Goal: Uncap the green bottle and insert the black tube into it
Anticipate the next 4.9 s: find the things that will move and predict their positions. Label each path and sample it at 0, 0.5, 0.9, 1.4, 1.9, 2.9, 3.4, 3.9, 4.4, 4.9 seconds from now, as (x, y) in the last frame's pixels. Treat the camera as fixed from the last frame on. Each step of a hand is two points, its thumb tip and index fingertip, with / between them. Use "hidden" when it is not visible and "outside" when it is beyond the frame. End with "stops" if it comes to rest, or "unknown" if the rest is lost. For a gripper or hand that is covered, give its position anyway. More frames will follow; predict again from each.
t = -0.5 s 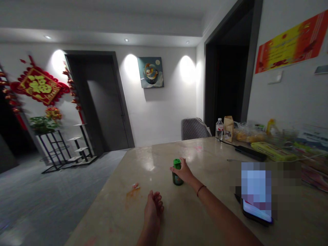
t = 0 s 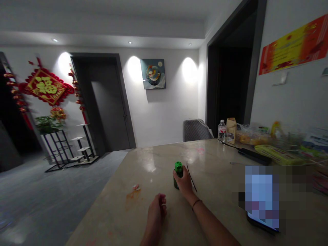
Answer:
dark green bottle: (177, 182) (178, 181) (178, 174) (171, 187) (165, 200) (167, 196) (170, 197) (172, 198) stops
shiny green bottle cap: (179, 167) (179, 166) (179, 159) (169, 168) (166, 179) (170, 175) (175, 176) (176, 180) (178, 179) (179, 180)
right hand: (175, 171)/(177, 170) (176, 170)/(178, 169) (175, 164)/(178, 163) (164, 176)/(167, 174) (160, 192)/(162, 183) (163, 174)/(171, 173) (169, 179)/(171, 176) (173, 175)/(175, 169) (179, 181)/(175, 171) (182, 182)/(173, 173)

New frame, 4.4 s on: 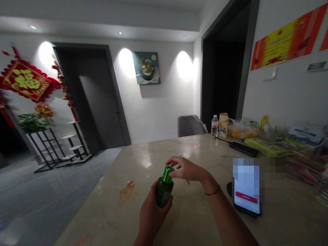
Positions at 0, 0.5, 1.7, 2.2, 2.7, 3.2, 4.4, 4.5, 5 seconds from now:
right hand: (170, 175)/(166, 167) (173, 176)/(164, 168) (166, 171)/(169, 165) (167, 170)/(171, 167) (168, 163)/(174, 172) (167, 170)/(172, 172) (168, 174)/(169, 166) (167, 173)/(171, 169) (167, 173)/(167, 166)

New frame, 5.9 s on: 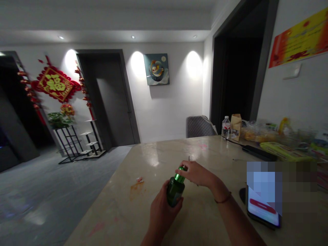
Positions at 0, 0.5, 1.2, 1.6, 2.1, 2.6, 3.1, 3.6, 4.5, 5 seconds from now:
dark green bottle: (175, 192) (175, 191) (175, 191) (175, 191) (176, 191) (178, 185) (180, 185) (180, 183) (176, 182) (177, 182)
shiny green bottle cap: (181, 174) (180, 174) (181, 174) (182, 170) (201, 170) (208, 170) (209, 171) (209, 171) (211, 173) (209, 175)
left hand: (178, 199)/(170, 182) (178, 199)/(169, 182) (178, 199)/(170, 182) (179, 199)/(170, 182) (180, 198)/(171, 182) (183, 190)/(174, 178) (184, 191)/(176, 178) (184, 191)/(177, 178) (181, 188)/(172, 178) (181, 189)/(173, 178)
right hand: (176, 171)/(179, 172) (176, 175)/(176, 166) (181, 175)/(178, 171) (184, 169)/(181, 165) (198, 171)/(201, 166) (206, 172)/(207, 166) (206, 173)/(206, 167) (208, 174)/(208, 168) (209, 176)/(210, 169) (208, 176)/(211, 167)

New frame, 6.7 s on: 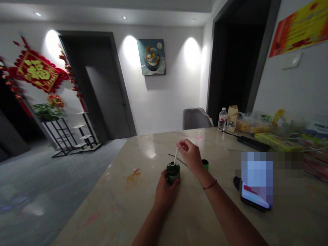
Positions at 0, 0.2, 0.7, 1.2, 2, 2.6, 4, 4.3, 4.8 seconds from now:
thin black tube: (179, 160) (179, 160) (179, 160) (179, 160) (179, 160) (177, 164) (184, 147) (188, 149) (192, 144)
short white stick: (176, 155) (174, 155) (172, 158) (172, 163) hidden hidden hidden hidden hidden
left hand: (178, 180)/(169, 169) (178, 180)/(169, 169) (178, 180)/(170, 169) (177, 180)/(170, 169) (177, 181)/(169, 169) (178, 180)/(169, 169) (169, 175)/(169, 174) (167, 174)/(167, 173) (168, 173)/(162, 168)
right hand: (178, 144)/(177, 145) (177, 144)/(177, 145) (172, 150)/(171, 151) (172, 158)/(172, 159) (176, 155)/(177, 157) (189, 167)/(187, 169) (178, 158)/(178, 161) (190, 145)/(190, 147) (199, 135)/(199, 137)

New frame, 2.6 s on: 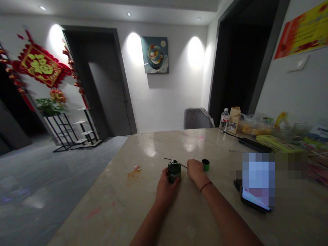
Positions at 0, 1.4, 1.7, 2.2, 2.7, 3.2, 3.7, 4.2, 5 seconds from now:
thin black tube: (178, 163) (187, 146) (190, 148) (195, 142) (190, 143) (180, 153) stops
left hand: (178, 179)/(170, 167) (170, 172)/(170, 172) (168, 171)/(168, 171) (169, 171)/(163, 165) (169, 172)/(164, 167) (169, 171)/(165, 167) (169, 172)/(165, 167) (169, 171)/(165, 167) (158, 169)/(160, 169)
right hand: (190, 166)/(188, 167) (180, 156)/(179, 160) (192, 144)/(192, 145) (202, 134)/(201, 137) (195, 136)/(194, 140) (181, 147)/(181, 151) (183, 152)/(182, 155) (201, 163)/(204, 157) (175, 181)/(176, 160)

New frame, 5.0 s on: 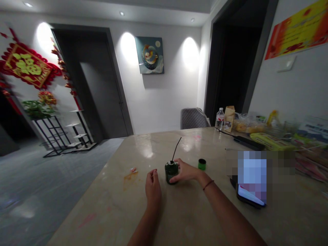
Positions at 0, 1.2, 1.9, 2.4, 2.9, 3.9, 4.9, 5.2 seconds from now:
dark green bottle: (172, 173) (175, 157) (173, 150) stops
thin black tube: (174, 153) (175, 141) (173, 135) (173, 135) (174, 135) stops
left hand: (155, 171)/(157, 171) (156, 173)/(158, 172) (156, 173)/(159, 173) (157, 173)/(160, 173) (156, 173)/(160, 173) (158, 173)/(162, 174) (165, 177)/(160, 165) (166, 179)/(169, 163)
right hand: (173, 182)/(173, 161) (170, 160)/(175, 149) (171, 151)/(174, 146) (170, 156)/(174, 148) unknown

